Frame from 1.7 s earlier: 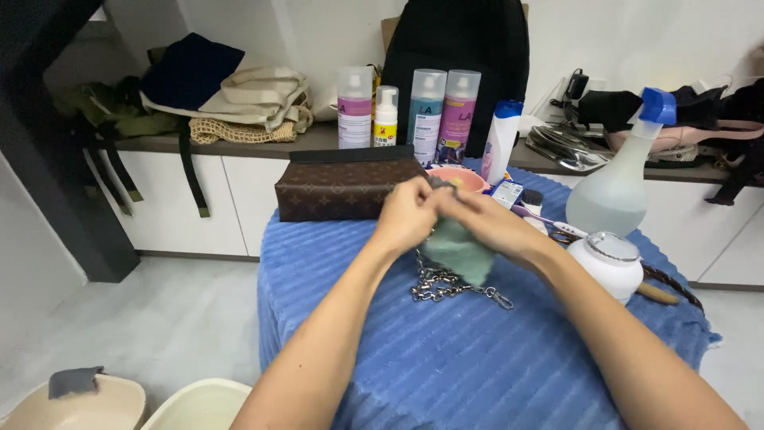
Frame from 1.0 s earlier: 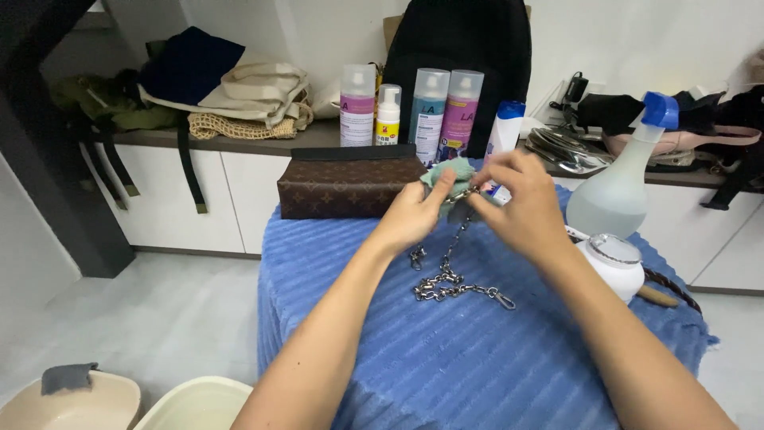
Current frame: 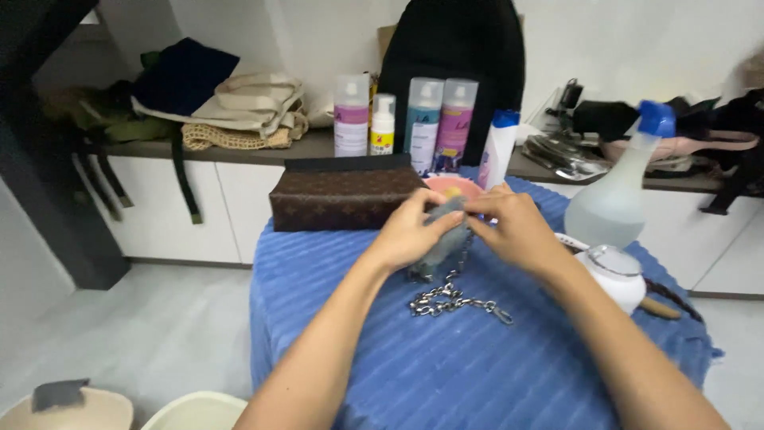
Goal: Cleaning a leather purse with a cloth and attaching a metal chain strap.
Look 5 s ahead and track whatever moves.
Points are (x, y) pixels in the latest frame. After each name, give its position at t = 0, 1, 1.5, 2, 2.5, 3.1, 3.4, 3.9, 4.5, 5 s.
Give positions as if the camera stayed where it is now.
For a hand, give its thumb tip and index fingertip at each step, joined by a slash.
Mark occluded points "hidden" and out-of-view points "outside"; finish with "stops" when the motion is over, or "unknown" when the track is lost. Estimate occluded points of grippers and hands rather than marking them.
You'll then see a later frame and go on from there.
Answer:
green polishing cloth: (445, 233) (417, 228) (379, 192) (444, 202) (411, 186) (467, 257) (435, 238) (431, 251) (358, 194) (397, 215)
silver metal chain strap: (449, 291) (470, 275) (467, 281) (452, 288) (456, 283) (455, 300) (456, 284) (457, 297) (416, 274) (418, 288)
left hand: (464, 213)/(449, 207) (414, 195)/(422, 209) (354, 167)/(368, 184) (437, 201)/(451, 185) (393, 162)/(414, 171) (472, 201)/(474, 235) (452, 192)/(462, 223) (443, 199)/(449, 230) (352, 143)/(358, 169) (407, 160)/(406, 180)
right hand: (463, 221)/(451, 213) (500, 182)/(499, 196) (478, 200)/(486, 237) (442, 205)/(438, 228) (484, 174)/(465, 171) (486, 187)/(478, 185) (482, 171)/(466, 183) (463, 209)/(469, 238) (468, 198)/(477, 221) (465, 210)/(461, 219)

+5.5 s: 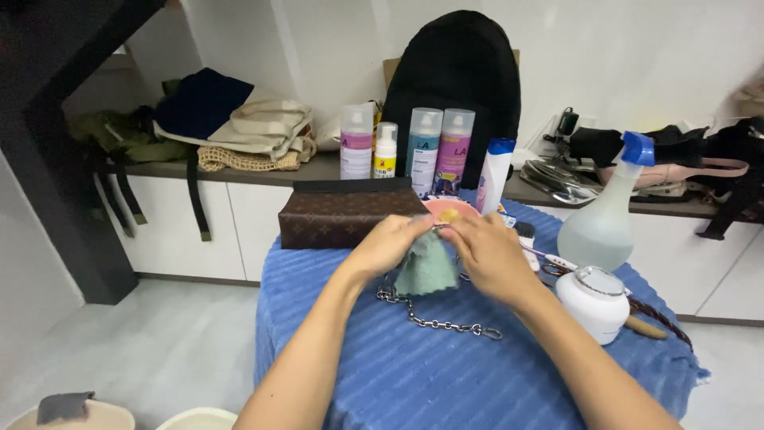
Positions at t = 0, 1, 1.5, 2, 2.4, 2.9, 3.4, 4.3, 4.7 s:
green polishing cloth: (426, 264) (341, 215) (422, 247) (398, 244) (402, 247) (400, 229) (445, 168) (545, 223) (545, 223)
silver metal chain strap: (415, 315) (443, 224) (418, 288) (449, 276) (447, 276) (428, 277) (400, 279) (422, 283) (449, 288)
left hand: (429, 219)/(431, 243) (324, 167)/(339, 191) (428, 207)/(431, 214) (408, 188)/(406, 227) (391, 195)/(393, 231) (381, 191)/(385, 222) (449, 149)/(438, 164) (495, 188)/(499, 182) (390, 153)/(393, 151)
right hand: (442, 230)/(451, 248) (484, 236)/(487, 261) (424, 235)/(408, 235) (477, 220)/(486, 235) (480, 221)/(489, 241) (434, 252)/(434, 243) (415, 267)/(420, 274) (419, 262)/(419, 266) (449, 218)/(428, 227)

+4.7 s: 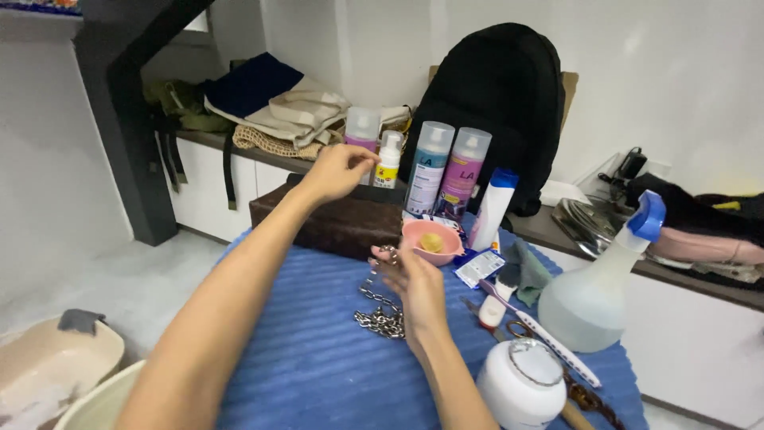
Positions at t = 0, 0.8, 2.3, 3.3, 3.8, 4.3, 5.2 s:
silver metal chain strap: (381, 313) (383, 308) (354, 305) (338, 308) (355, 312) (354, 318) (339, 315)
brown monogram leather purse: (333, 221) (321, 225) (242, 242) (224, 241) (237, 240) (243, 242) (225, 240)
left hand: (373, 161)/(379, 159) (406, 210)/(380, 192) (338, 242)/(324, 203) (317, 206)/(326, 209) (313, 255)/(330, 199) (319, 258)/(331, 200) (311, 200)/(315, 219)
right hand: (398, 241)/(380, 245) (399, 255)/(401, 252) (344, 186)/(346, 185) (340, 215)/(340, 198) (354, 214)/(343, 206) (369, 221)/(359, 217) (330, 214)/(332, 219)

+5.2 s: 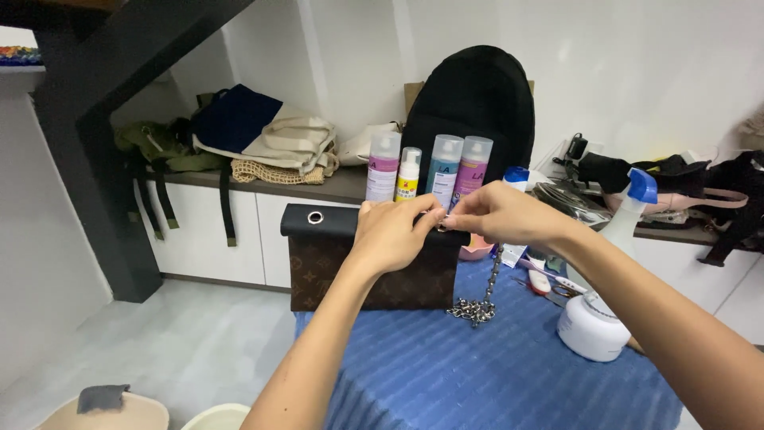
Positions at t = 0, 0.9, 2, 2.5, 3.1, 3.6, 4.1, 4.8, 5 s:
left hand: (442, 213)/(438, 229) (450, 233)/(437, 206) (438, 249)/(427, 214) (435, 252)/(431, 220) (453, 236)/(434, 227) (455, 242)/(422, 229) (461, 241)/(414, 216) (441, 209)/(429, 222) (443, 208)/(431, 221)
right hand: (452, 223)/(446, 227) (465, 215)/(451, 214) (459, 239)/(450, 224) (459, 238)/(474, 238) (467, 244)/(481, 241) (463, 248)/(484, 240) (465, 240)/(480, 241) (464, 212)/(481, 250) (489, 213)/(499, 249)

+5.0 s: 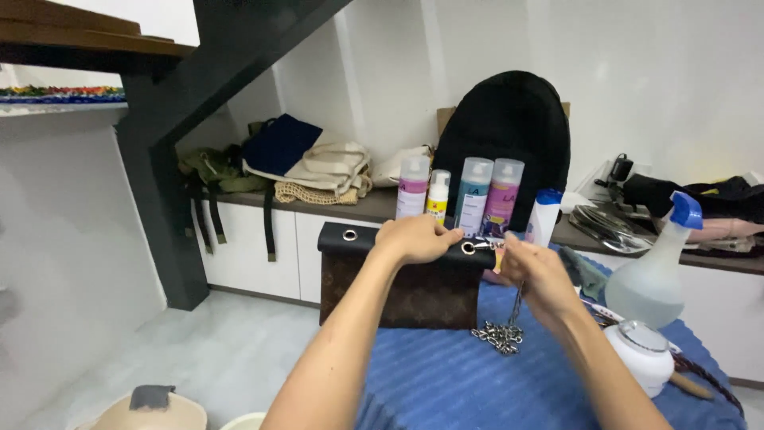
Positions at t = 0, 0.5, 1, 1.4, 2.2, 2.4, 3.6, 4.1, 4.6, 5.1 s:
silver metal chain strap: (504, 331) (518, 322) (489, 325) (497, 330) (447, 357) (437, 344) (327, 261) (320, 350) (351, 379) (399, 349)
left hand: (463, 226)/(452, 239) (458, 221)/(450, 223) (488, 243)/(471, 215) (486, 303)/(471, 289) (461, 239)/(471, 220) (483, 238)/(485, 208) (108, 271)/(135, 294) (133, 217)/(168, 226) (364, 216)/(371, 205) (371, 209)/(384, 209)
right hand: (511, 233)/(522, 269) (562, 244)/(522, 285) (490, 291)/(499, 240) (470, 313)/(463, 266) (471, 274)/(489, 248) (485, 222)/(495, 186) (514, 200)/(518, 202) (486, 239)/(480, 237) (470, 196)/(441, 189) (384, 219)/(376, 229)

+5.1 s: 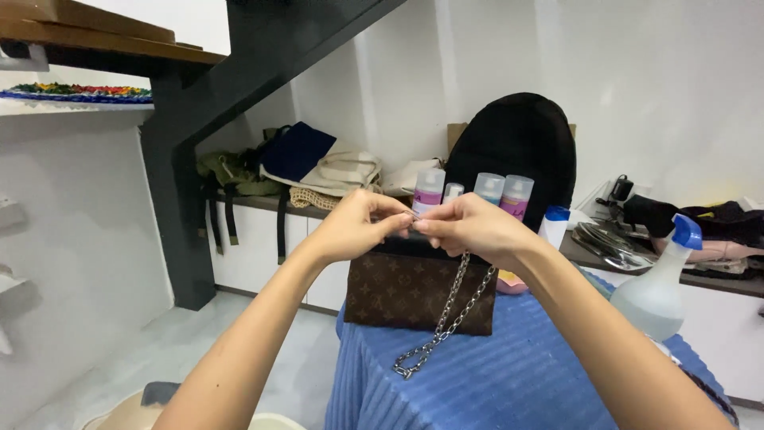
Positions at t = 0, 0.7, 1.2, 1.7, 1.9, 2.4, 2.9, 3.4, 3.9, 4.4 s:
silver metal chain strap: (432, 340) (440, 337) (465, 373) (471, 373) (477, 383) (491, 387) (489, 401) (478, 313) (545, 235) (516, 131)
brown monogram leather purse: (421, 284) (423, 278) (436, 281) (450, 284) (450, 283) (440, 287) (439, 284) (410, 281) (420, 289) (431, 292)
left hand: (410, 217)/(420, 218) (389, 264)/(374, 216) (429, 283)/(413, 268) (430, 302)/(434, 280) (434, 307)/(440, 283) (437, 308)/(447, 295) (432, 308)/(441, 283) (396, 275)/(372, 266) (403, 278)/(380, 268) (403, 273)/(389, 260)
right hand: (421, 226)/(412, 234) (423, 210)/(423, 226) (446, 260)/(447, 283) (474, 290)/(478, 305) (476, 294)/(489, 311) (484, 305)/(498, 313) (472, 291)/(468, 313) (540, 366)/(556, 374) (670, 182)/(696, 222) (536, 20)/(541, 33)

